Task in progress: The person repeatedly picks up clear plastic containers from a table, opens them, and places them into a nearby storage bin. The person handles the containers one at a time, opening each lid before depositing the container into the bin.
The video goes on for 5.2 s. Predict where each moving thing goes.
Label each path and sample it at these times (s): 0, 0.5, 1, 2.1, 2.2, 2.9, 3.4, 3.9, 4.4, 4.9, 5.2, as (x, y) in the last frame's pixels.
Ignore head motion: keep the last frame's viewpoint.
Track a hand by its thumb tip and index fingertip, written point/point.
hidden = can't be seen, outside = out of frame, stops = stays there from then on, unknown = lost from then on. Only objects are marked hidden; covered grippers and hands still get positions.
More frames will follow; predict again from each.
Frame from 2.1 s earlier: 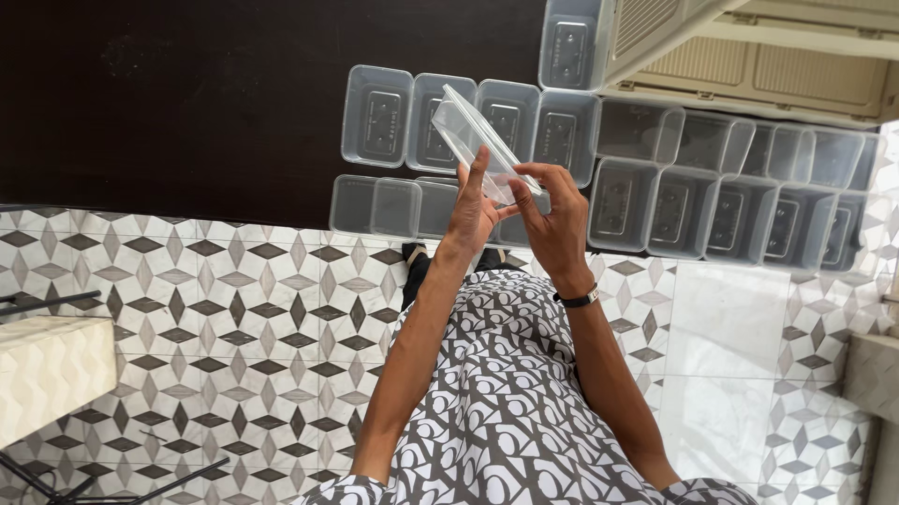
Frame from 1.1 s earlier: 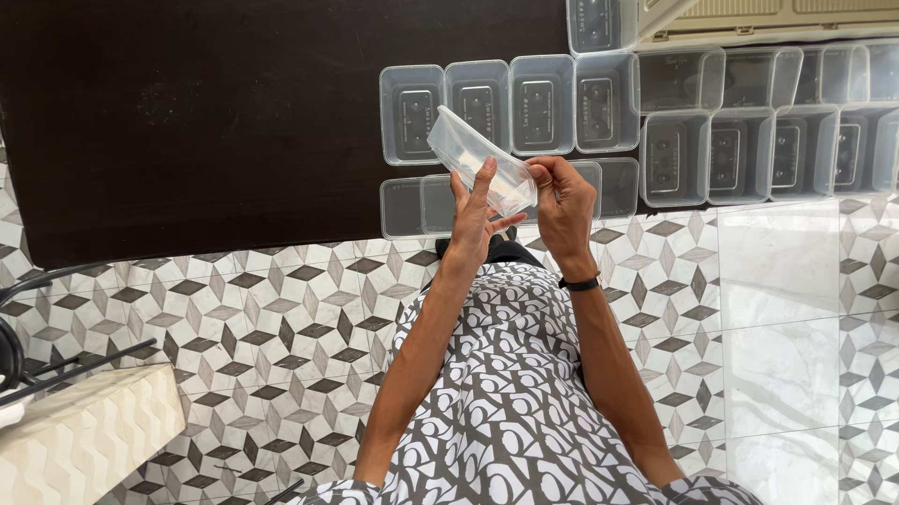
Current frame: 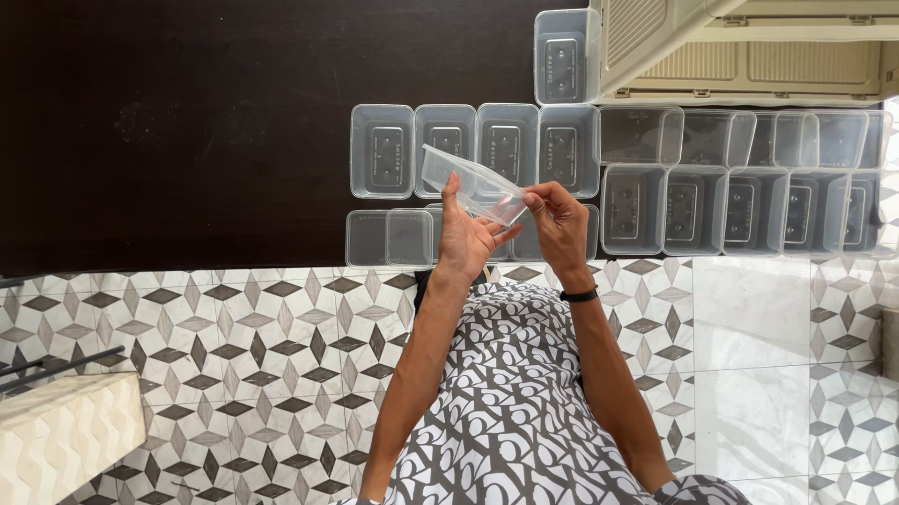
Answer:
clear plastic container: (472, 191) (478, 197) (484, 197) (495, 211) (494, 211) (495, 216) (495, 228) (501, 233) (497, 229) (496, 226) (499, 222)
clear plastic lid: (476, 173) (482, 178) (488, 179) (503, 211) (502, 211) (503, 216) (502, 225) (509, 230) (506, 226) (503, 222) (507, 217)
left hand: (450, 182)/(473, 185) (455, 188)/(473, 191) (460, 189)/(475, 190) (527, 224)/(452, 187) (522, 216)/(449, 181) (518, 227)/(453, 182) (524, 244)/(458, 186) (520, 249)/(466, 185) (520, 247)/(463, 178) (510, 252)/(467, 174) (511, 250)/(467, 168)
right hand: (527, 197)/(523, 196) (531, 196)/(529, 203) (533, 198)/(533, 198) (524, 202)/(519, 198) (522, 204)/(516, 200) (537, 198)/(530, 211) (539, 192)/(528, 208) (546, 196)/(536, 216) (543, 190)/(542, 215) (542, 194)/(531, 215) (553, 185)/(545, 208)

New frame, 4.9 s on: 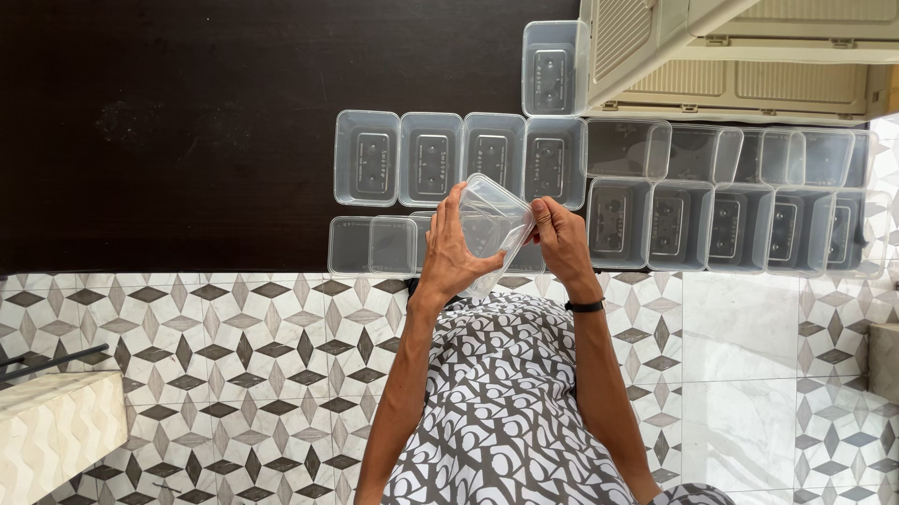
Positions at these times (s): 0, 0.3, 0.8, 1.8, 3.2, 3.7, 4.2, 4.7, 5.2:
clear plastic container: (490, 233) (493, 228) (490, 199) (474, 201) (470, 196) (475, 194) (479, 192) stops
clear plastic lid: (497, 229) (501, 224) (499, 191) (482, 181) (480, 174) (486, 173) (493, 171) (501, 182) (498, 186)
left hand: (504, 258)/(462, 180) (504, 256)/(461, 175) (494, 210)/(424, 176) (452, 184)/(422, 185) (465, 184)/(413, 172) (476, 177)/(413, 176) (478, 179)/(422, 162) (482, 186)/(438, 163) (494, 193)/(433, 148)
right hand: (535, 202)/(525, 222) (547, 193)/(539, 216) (546, 203)/(537, 201) (538, 209)/(533, 207) (533, 201)/(526, 200) (533, 199)/(528, 201) (536, 200)/(531, 199) (553, 192)/(542, 203) (542, 201)/(532, 215)

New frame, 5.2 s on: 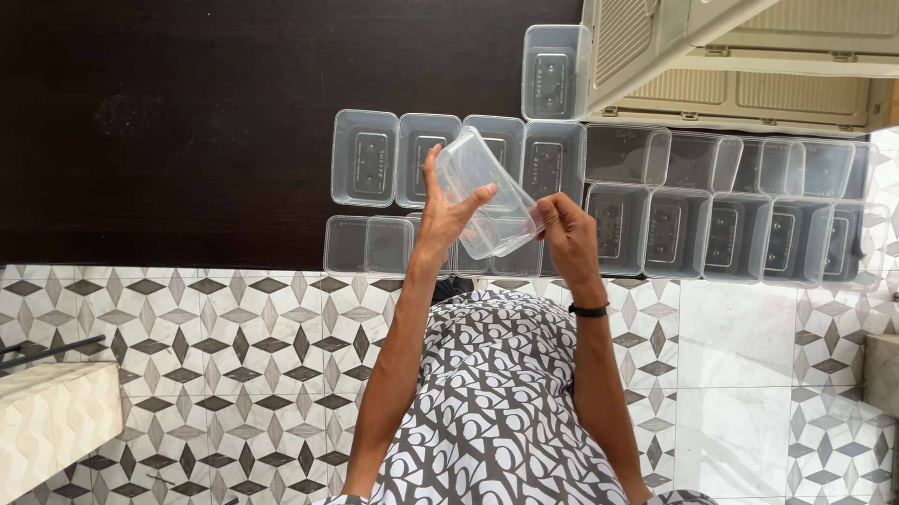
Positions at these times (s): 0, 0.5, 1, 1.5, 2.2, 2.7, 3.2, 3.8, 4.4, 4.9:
clear plastic container: (485, 195) (488, 194) (504, 215) (498, 226) (494, 229) (487, 240) (480, 247) (467, 252) (469, 242) (471, 240)
clear plastic lid: (499, 185) (494, 191) (510, 215) (506, 225) (499, 227) (495, 238) (490, 246) (502, 247) (487, 234) (491, 228)
left hand: (494, 192)/(434, 147) (503, 205)/(442, 142) (524, 232)/(475, 162) (521, 243)/(484, 171) (514, 248)/(481, 174) (502, 265)/(490, 186) (493, 270)/(484, 193) (477, 276)/(480, 198) (493, 247)/(473, 188) (482, 244)/(458, 181)
right hand: (541, 201)/(531, 215) (530, 205)/(522, 210) (540, 199)/(533, 206) (539, 190)/(534, 199) (534, 189)/(528, 205) (537, 192)/(528, 210) (530, 199)/(523, 219) (540, 196)/(532, 218) (500, 198)/(502, 217) (468, 184)/(483, 205)

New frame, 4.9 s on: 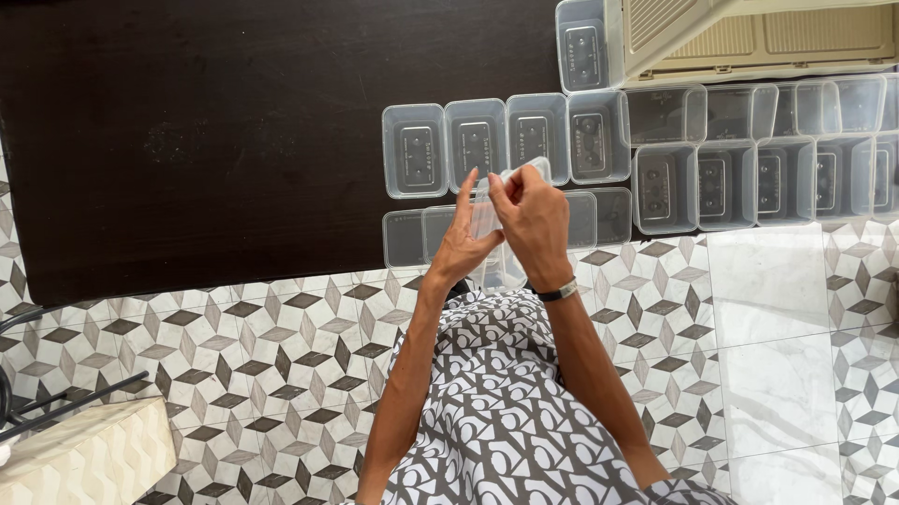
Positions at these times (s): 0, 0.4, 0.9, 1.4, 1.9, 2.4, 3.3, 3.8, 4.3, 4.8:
clear plastic container: (496, 231) (499, 216) (494, 208) (489, 214) (441, 216) (404, 214) (425, 205) (495, 180) (532, 107) (533, 27)
clear plastic lid: (524, 219) (527, 203) (511, 196) (510, 203) (557, 197) (510, 233) (516, 206) stops
left hand: (508, 234)/(475, 173) (487, 208)/(461, 169) (475, 199)/(451, 166) (468, 204)/(443, 173) (422, 214)/(387, 192) (380, 221)/(341, 203) (403, 208)/(365, 186) (461, 162)/(445, 136) (492, 121)/(481, 99) (497, 50)/(486, 32)
right hand: (490, 176)/(507, 195) (475, 168)/(490, 176) (568, 207)/(563, 209) (561, 236)/(557, 231) (611, 223)/(613, 216) (549, 212)/(554, 207) (543, 198)/(546, 192) (537, 178)/(533, 179) (570, 116)/(569, 116) (571, 42)/(574, 40)

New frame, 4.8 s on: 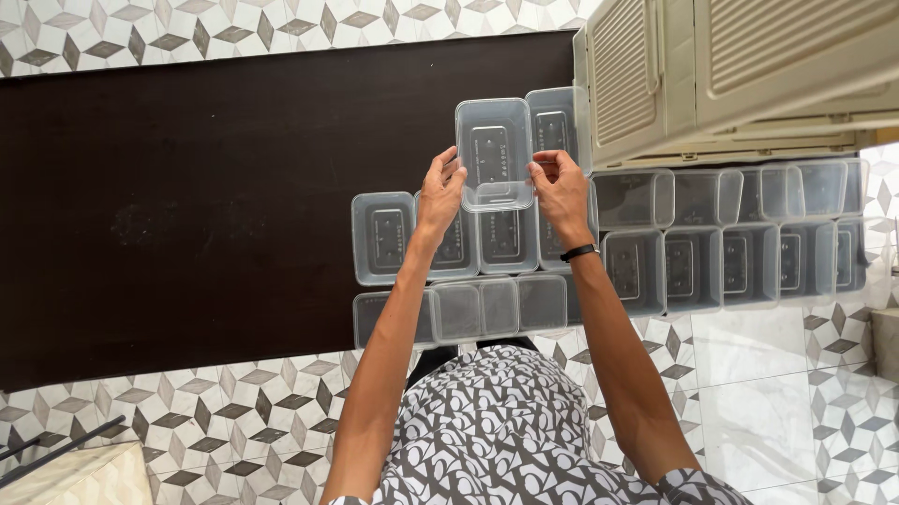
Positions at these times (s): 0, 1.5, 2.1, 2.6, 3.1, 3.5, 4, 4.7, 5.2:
clear plastic container: (494, 153) (516, 128) stops
left hand: (462, 167)/(453, 146) (465, 156)/(448, 137) (507, 194)/(501, 169) (561, 225)/(561, 200) (674, 226)/(680, 201) (750, 219)/(755, 191) (791, 153)/(790, 124) (809, 28)/outside (777, 22)/outside
right hand: (532, 163)/(535, 159) (516, 160)/(520, 150) (521, 200)/(522, 188) (576, 233)/(574, 220) (696, 236)/(694, 223) (778, 224)/(772, 212) (821, 150)/(813, 142) (833, 12)/outside (812, 11)/outside

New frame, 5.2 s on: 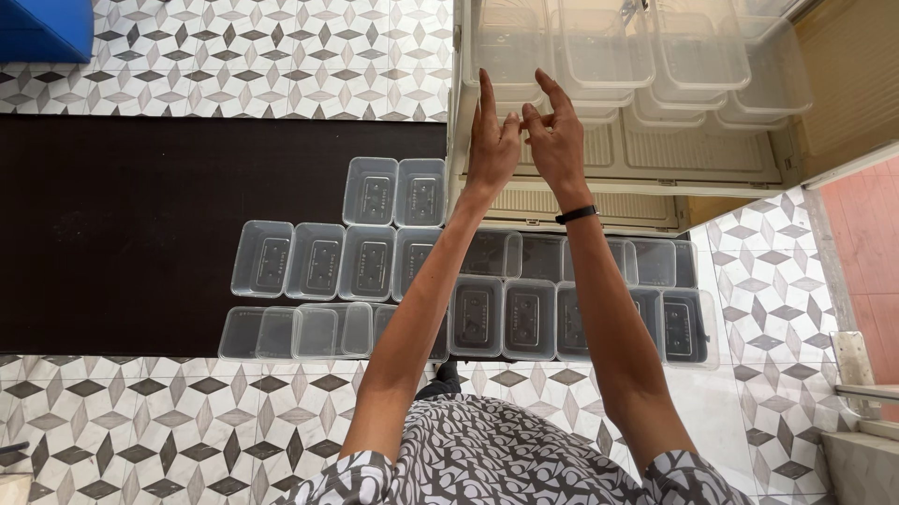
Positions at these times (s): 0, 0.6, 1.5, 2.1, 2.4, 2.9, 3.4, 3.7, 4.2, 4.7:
clear plastic container: (511, 52) (511, 68) (514, 325) (469, 402) (429, 404) (345, 407) (321, 402) stops
clear plastic lid: (511, 39) (511, 56) (514, 321) (469, 401) (429, 403) (352, 402) (329, 395) (326, 394) (338, 388) (326, 388)
left hand: (511, 116)/(479, 69) (521, 144)/(488, 96) (500, 383)/(473, 342) (436, 417)/(441, 393) (402, 418)/(407, 391) (340, 413)/(379, 396) (345, 418)/(334, 383) (341, 418)/(324, 382) (336, 421)/(336, 383) (321, 404)/(344, 378)
right hand: (525, 108)/(541, 71) (540, 128)/(547, 98) (524, 369)/(531, 363) (485, 452)/(496, 441) (447, 450)/(460, 440) (383, 450)/(395, 439) (351, 437)/(365, 425) (358, 431)/(363, 424) (377, 414)/(381, 410) (363, 428)/(372, 416)

